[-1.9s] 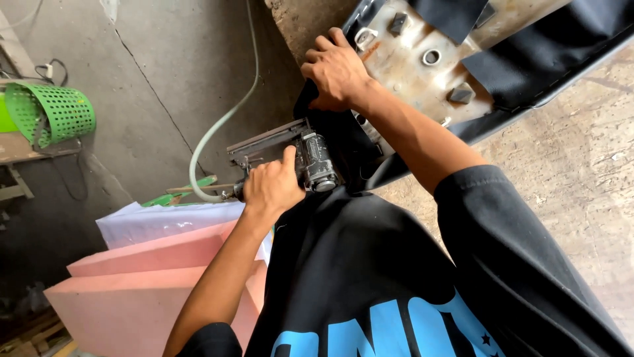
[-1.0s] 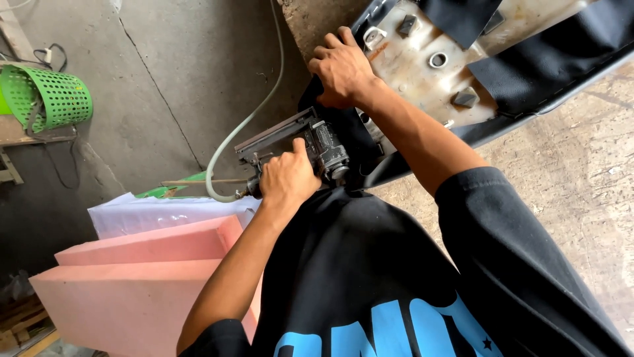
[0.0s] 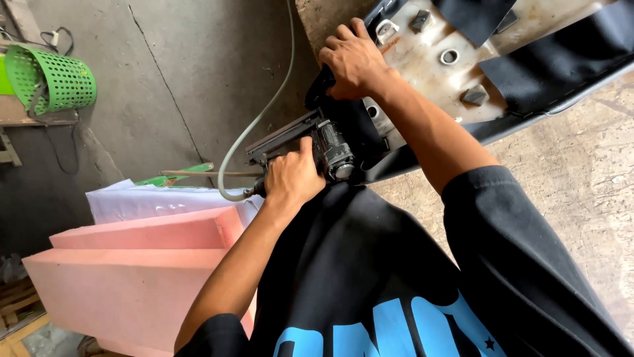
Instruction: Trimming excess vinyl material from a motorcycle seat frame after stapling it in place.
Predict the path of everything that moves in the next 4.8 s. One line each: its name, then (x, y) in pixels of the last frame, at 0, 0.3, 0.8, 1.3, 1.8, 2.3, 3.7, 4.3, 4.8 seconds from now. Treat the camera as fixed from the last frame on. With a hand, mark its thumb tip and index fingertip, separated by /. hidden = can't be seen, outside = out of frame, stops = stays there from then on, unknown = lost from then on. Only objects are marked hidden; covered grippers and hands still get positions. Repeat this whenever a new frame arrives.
pneumatic staple gun: (306, 148) (305, 146) (300, 139) (311, 130) (291, 181) (306, 154) (263, 119) outside outside
black vinyl motorcycle seat: (500, 64) (497, 67) (500, 68) (497, 53) (511, 42) (521, 32) (514, 38) (491, 27) (515, 38)
left hand: (308, 174)/(305, 150) (312, 173)/(305, 149) (300, 164)/(300, 137) (314, 156)/(303, 125) (284, 209)/(284, 188) (295, 182)/(299, 161) (243, 131)/(246, 103) outside outside
right hand: (325, 94)/(329, 68) (328, 92)/(329, 70) (328, 90)/(330, 70) (338, 88)/(329, 58) (320, 112)/(333, 70) (328, 106)/(332, 69) (313, 86)/(335, 42) (396, 157)/(418, 169) (422, 172)/(420, 151)

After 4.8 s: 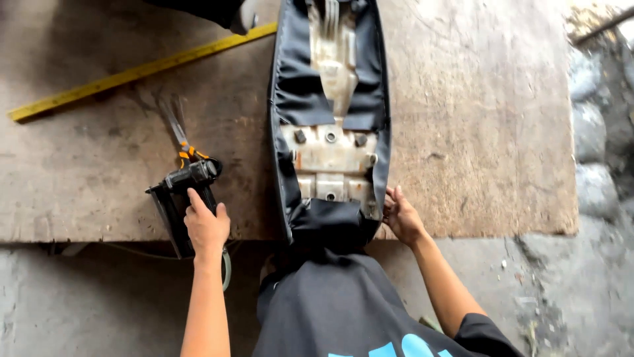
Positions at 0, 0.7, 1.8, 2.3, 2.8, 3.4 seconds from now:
black vinyl motorcycle seat: (332, 111) (323, 119) (418, 177) (419, 171) (414, 176) (438, 168)
left hand: (221, 205)/(187, 191) (273, 230)/(265, 226) (369, 182)/(366, 153) (398, 152)/(403, 136) (401, 98)/(384, 105) (400, 88)/(374, 106)
right hand: (399, 188)/(379, 185) (386, 153)/(376, 126) (433, 100)/(429, 114) (423, 96)/(416, 112) (416, 102)/(410, 108) (411, 96)/(420, 121)

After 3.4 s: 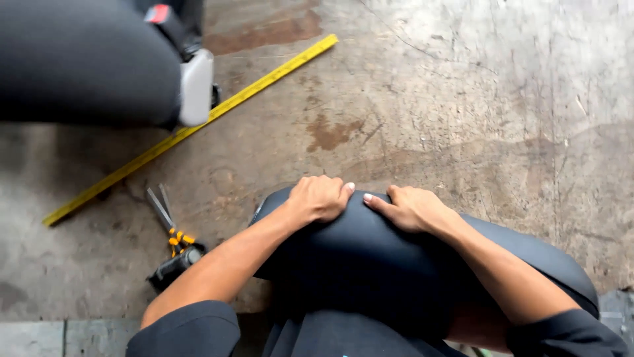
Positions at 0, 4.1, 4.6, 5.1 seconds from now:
black vinyl motorcycle seat: (416, 263) (343, 245) (402, 265) (400, 277)
left hand: (352, 187)/(334, 196) (270, 287)/(316, 255) (273, 258)/(296, 242) (223, 279)/(186, 272)
right hand: (364, 197)/(391, 208) (362, 248)/(340, 237) (299, 245)/(319, 242) (283, 270)/(297, 266)

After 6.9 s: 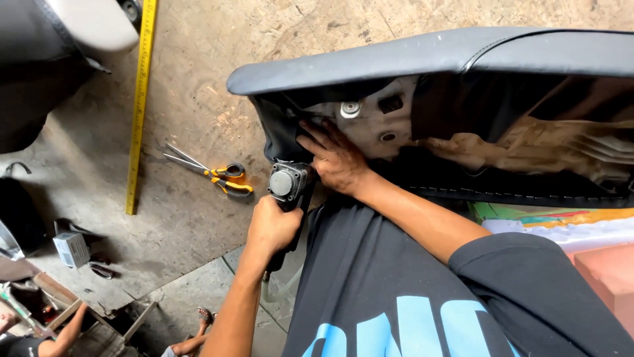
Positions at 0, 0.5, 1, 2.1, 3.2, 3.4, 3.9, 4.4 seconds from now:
pneumatic staple gun: (288, 203) (255, 239) (279, 220) (298, 198) (312, 197) (283, 196) (296, 206) (275, 262)
black vinyl motorcycle seat: (451, 119) (479, 98) (473, 94) (451, 129) (455, 125) (459, 120) (472, 101) (213, 346)
left hand: (291, 213)/(292, 221) (273, 246)/(262, 265) (297, 235)/(289, 244) (326, 210)/(330, 207) (332, 209)/(338, 214) (307, 210)/(316, 202) (307, 224)/(313, 231) (289, 281)/(279, 271)
right hand: (309, 162)/(301, 142) (323, 162)/(334, 148) (338, 184)/(356, 130) (351, 164)/(349, 152) (363, 173)/(356, 157) (351, 173)/(357, 154) (348, 159)/(368, 144) (344, 169)/(351, 139)

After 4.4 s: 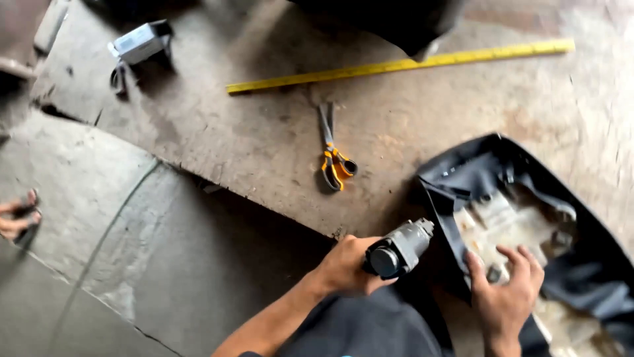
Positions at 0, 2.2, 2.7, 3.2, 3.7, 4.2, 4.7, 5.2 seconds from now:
pneumatic staple gun: (394, 254) hidden hidden (234, 131) (220, 120) (180, 129) (167, 136) (223, 173)
black vinyl motorcycle seat: (550, 268) hidden hidden hidden (523, 269) stops
strip of staples: hidden hidden (110, 45) (56, 29) (134, 68) hidden hidden hidden
left hand: (392, 276)/(386, 262) (143, 55)/(144, 51) (101, 48)/(101, 48) (51, 23)/(51, 20) (135, 57)/(133, 45) (190, 90)/(193, 94) (181, 133)/(205, 73) (255, 156)/(271, 136)

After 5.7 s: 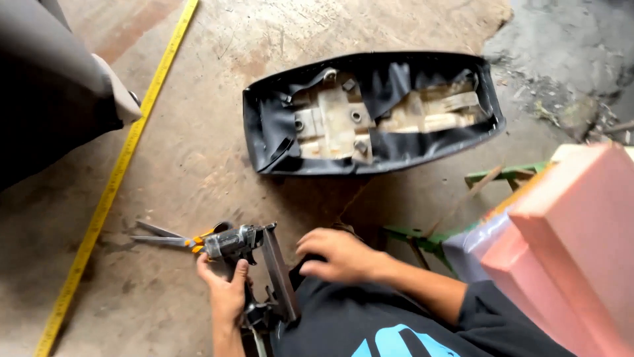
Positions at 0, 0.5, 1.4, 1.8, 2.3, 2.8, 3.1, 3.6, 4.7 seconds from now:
pneumatic staple gun: (253, 270) (266, 221) (289, 219) (369, 179) (382, 164) (380, 162) (379, 168) (385, 174) (387, 141)
black vinyl motorcycle seat: (374, 114) (387, 107) (391, 106) (398, 119) (397, 128) (397, 126) (397, 123) (399, 114) (402, 88)
left hand: (244, 261)/(212, 254) (261, 216)/(226, 213) (305, 218)/(298, 225) (383, 190)/(384, 188) (395, 174)/(391, 166) (395, 173)/(403, 167) (397, 178)/(406, 177) (400, 181)/(408, 181) (402, 150)/(407, 144)
right hand: (304, 269)/(299, 253) (362, 168)/(363, 156) (355, 164)/(361, 156) (354, 168)/(364, 159) (357, 157)/(358, 157) (367, 155)/(357, 153) (368, 152)/(359, 151) (379, 139)/(362, 140) (404, 61)/(388, 63)

